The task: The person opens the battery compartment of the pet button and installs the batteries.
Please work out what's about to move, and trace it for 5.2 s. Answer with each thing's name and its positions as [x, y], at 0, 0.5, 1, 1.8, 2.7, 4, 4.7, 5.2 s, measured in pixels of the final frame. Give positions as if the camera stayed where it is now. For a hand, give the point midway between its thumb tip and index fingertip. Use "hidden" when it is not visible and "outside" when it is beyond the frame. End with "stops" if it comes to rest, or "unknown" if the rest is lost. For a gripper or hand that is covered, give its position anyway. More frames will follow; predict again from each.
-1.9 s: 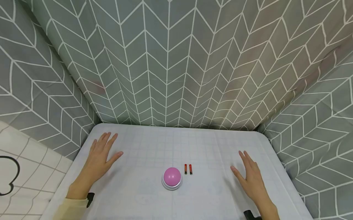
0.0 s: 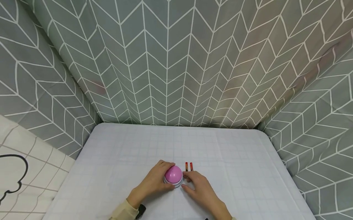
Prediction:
pink and white round pet button: [174, 176] [174, 177] [174, 177] [176, 179] [178, 183] [175, 187] [175, 181] [175, 181]
white battery cover: hidden hidden hidden [178, 183] [179, 186] [176, 190] [175, 183] [175, 183]
left hand: [173, 177] [173, 179] [173, 176] [174, 172] [175, 182] [175, 188] [174, 183] [174, 183]
right hand: [181, 182] [180, 181] [181, 180] [184, 180] [179, 182] [175, 191] [176, 187] [176, 186]

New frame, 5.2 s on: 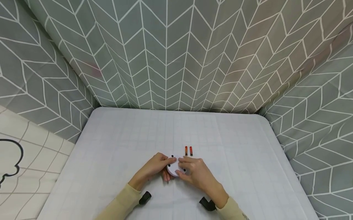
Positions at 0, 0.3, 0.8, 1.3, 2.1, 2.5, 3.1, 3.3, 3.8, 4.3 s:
white battery cover: [175, 168] [176, 168] [176, 168] [176, 167] [176, 168] [180, 167] [196, 164] [200, 163] [202, 165] hidden
right hand: [176, 171] [176, 172] [177, 172] [178, 174] [174, 173] [179, 171] [195, 167] [200, 167] [203, 169] [197, 162]

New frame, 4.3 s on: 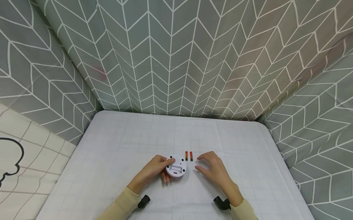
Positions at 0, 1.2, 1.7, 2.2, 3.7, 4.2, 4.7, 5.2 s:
red and black battery: [186, 156] [186, 155] [191, 155] [189, 162] [185, 166] [183, 168] [180, 169] [178, 167]
right hand: [197, 165] [185, 158] [190, 158] [187, 165] [184, 170] [182, 171] [179, 172] [185, 169]

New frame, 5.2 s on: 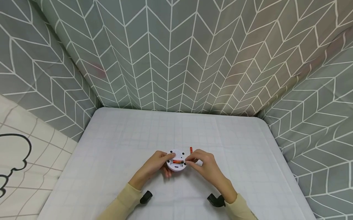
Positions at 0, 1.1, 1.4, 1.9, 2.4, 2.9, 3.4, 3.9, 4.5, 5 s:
right hand: [185, 164] [182, 166] [182, 166] [180, 166] [188, 157] [195, 153] [192, 153] [191, 155] [192, 156] [191, 158]

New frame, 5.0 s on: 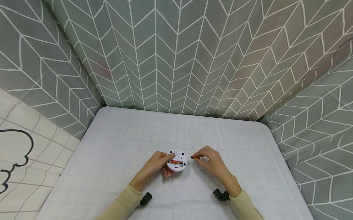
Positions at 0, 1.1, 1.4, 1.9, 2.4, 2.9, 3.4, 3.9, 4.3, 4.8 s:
red and black battery: [195, 158] [183, 165] [180, 166] [178, 166] [178, 166] [178, 166] [179, 168] [180, 170] [180, 170] [178, 168]
right hand: [193, 160] [180, 168] [177, 168] [176, 169] [174, 170] [175, 170] [177, 172] [181, 173] [181, 172] [178, 171]

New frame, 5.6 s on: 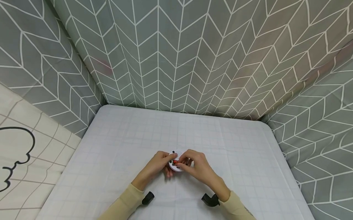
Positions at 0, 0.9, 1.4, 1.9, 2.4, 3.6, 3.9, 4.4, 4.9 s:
white battery cover: hidden hidden hidden hidden hidden [204, 165] [206, 165] [205, 164] [193, 166]
right hand: [177, 165] [177, 159] [176, 159] [174, 159] [175, 159] [203, 166] [206, 168] [204, 167] [191, 169]

